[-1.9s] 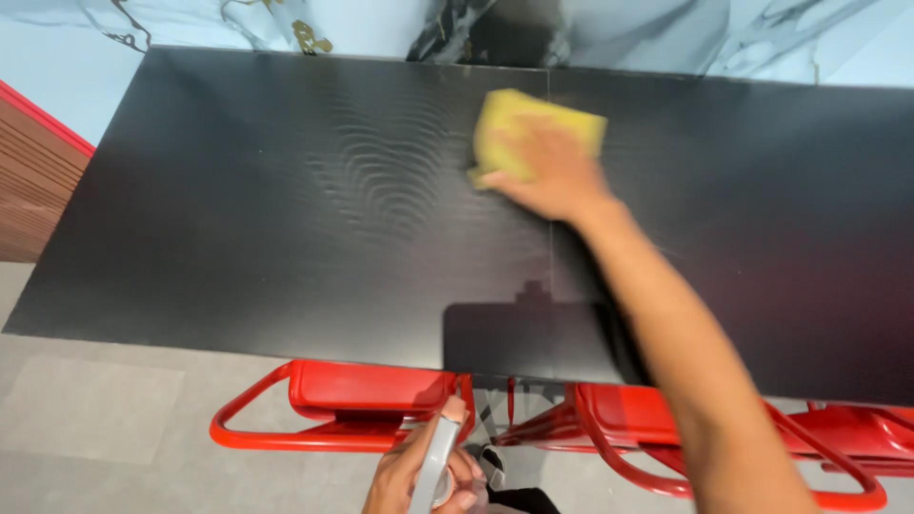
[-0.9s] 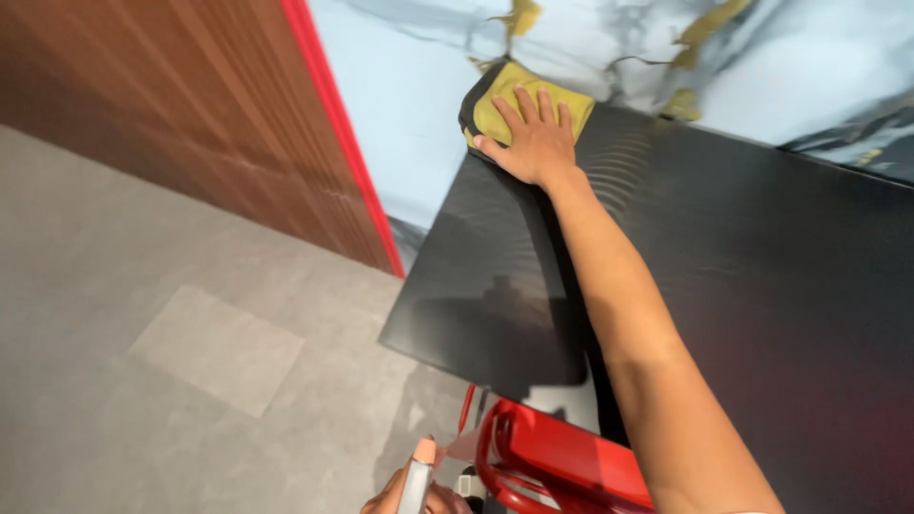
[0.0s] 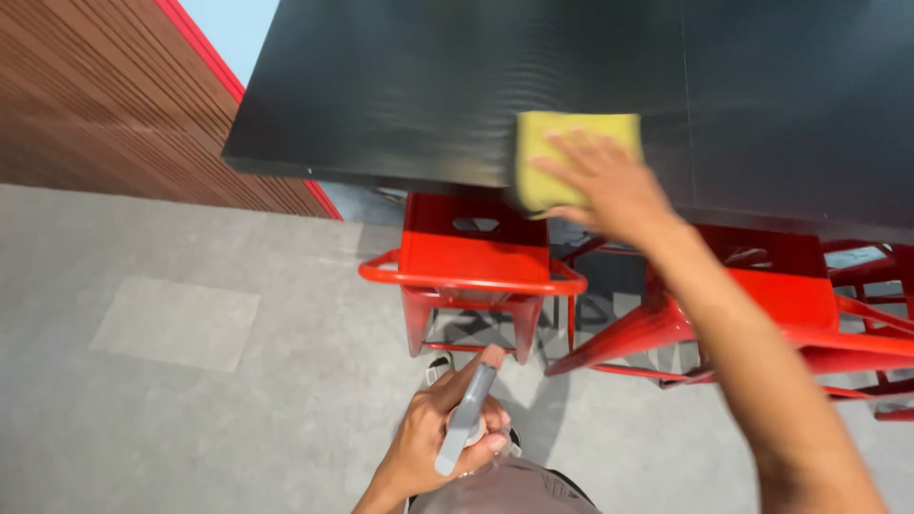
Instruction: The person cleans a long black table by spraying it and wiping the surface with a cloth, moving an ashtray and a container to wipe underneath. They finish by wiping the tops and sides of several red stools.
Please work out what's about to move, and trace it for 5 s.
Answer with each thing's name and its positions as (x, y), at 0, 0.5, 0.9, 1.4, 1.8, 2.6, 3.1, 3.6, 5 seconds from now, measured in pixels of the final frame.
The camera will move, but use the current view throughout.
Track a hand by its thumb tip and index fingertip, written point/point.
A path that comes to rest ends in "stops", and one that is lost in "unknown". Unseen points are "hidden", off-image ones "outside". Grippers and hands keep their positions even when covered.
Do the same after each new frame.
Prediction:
yellow cleaning cloth: (576, 161) (639, 147) (430, 138) (441, 156) (682, 162) (403, 281) (447, 291) (556, 304) (384, 272)
clear spray bottle with grey trigger head: (470, 420) (453, 420) (385, 448) (414, 445) (480, 460) (390, 471) (387, 425) (388, 425) (372, 463)
left hand: (500, 439)/(492, 349) (484, 442)/(475, 351) (424, 452)/(398, 370) (447, 453)/(430, 365) (514, 471)/(506, 379) (427, 472)/(397, 389) (429, 435)/(403, 349) (429, 434)/(400, 351) (398, 448)/(343, 397)
right hand: (553, 217)/(534, 159) (601, 203)/(595, 140) (413, 194)/(380, 134) (449, 197)/(409, 154) (649, 215)/(649, 153) (384, 301)/(399, 270) (444, 312)/(451, 282) (574, 328)/(534, 294) (410, 293)/(381, 262)

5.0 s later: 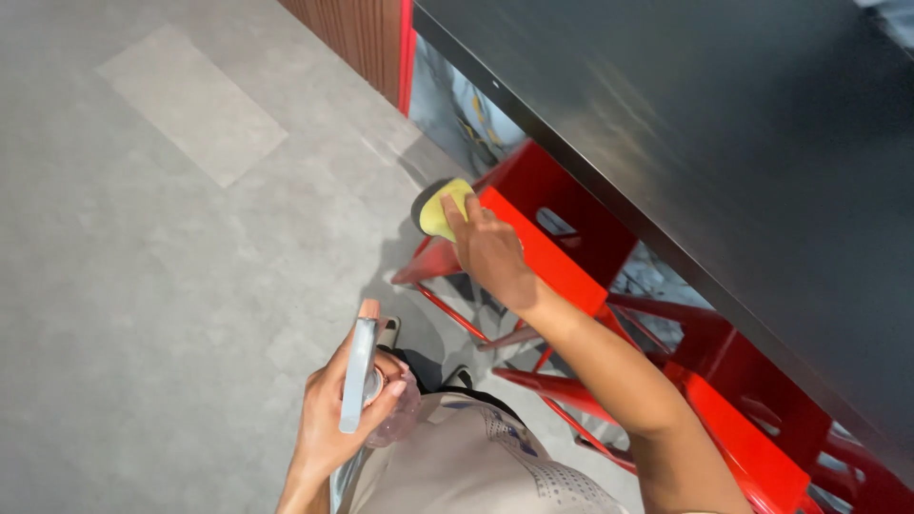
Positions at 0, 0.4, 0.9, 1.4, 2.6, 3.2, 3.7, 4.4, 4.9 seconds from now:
yellow cleaning cloth: (446, 208) (494, 233) (564, 320) (667, 323) (686, 404) (654, 341) (641, 293) (699, 445) (507, 320)
clear spray bottle with grey trigger head: (371, 383) (353, 384) (427, 372) (483, 402) (466, 414) (425, 408) (442, 423) (483, 402) (441, 377)
left hand: (401, 381)/(372, 308) (387, 381)/(367, 319) (454, 385)/(462, 354) (500, 425)/(529, 346) (489, 426)/(505, 359) (451, 419)/(454, 341) (469, 438)/(478, 359) (509, 421)/(521, 353) (471, 393)/(474, 322)
right hand: (458, 240)/(449, 197) (446, 267)/(459, 245) (533, 337)/(557, 296) (695, 330)/(662, 311) (662, 409)/(689, 379) (664, 381)/(653, 334) (610, 305)/(608, 282) (653, 478)/(684, 431) (532, 347)/(503, 306)

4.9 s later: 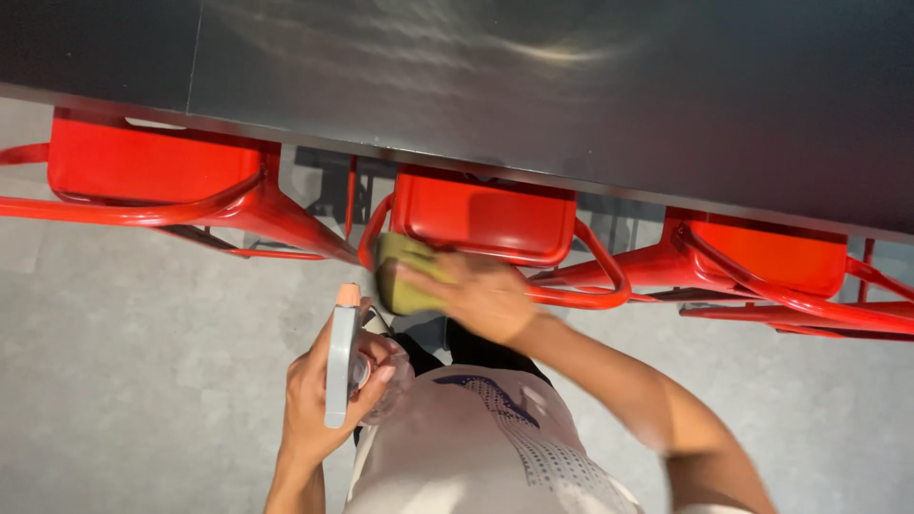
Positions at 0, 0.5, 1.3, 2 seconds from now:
yellow cleaning cloth: (416, 274) (404, 248) (439, 162) (567, 146)
clear spray bottle with grey trigger head: (354, 367) (375, 366) (408, 384) (422, 358)
left hand: (393, 365)/(362, 298) (414, 361)/(379, 291) (444, 385)/(411, 305) (456, 367)/(438, 284)
right hand: (454, 287)/(402, 264) (420, 268)/(366, 246) (458, 181)/(418, 148) (551, 164)/(562, 131)

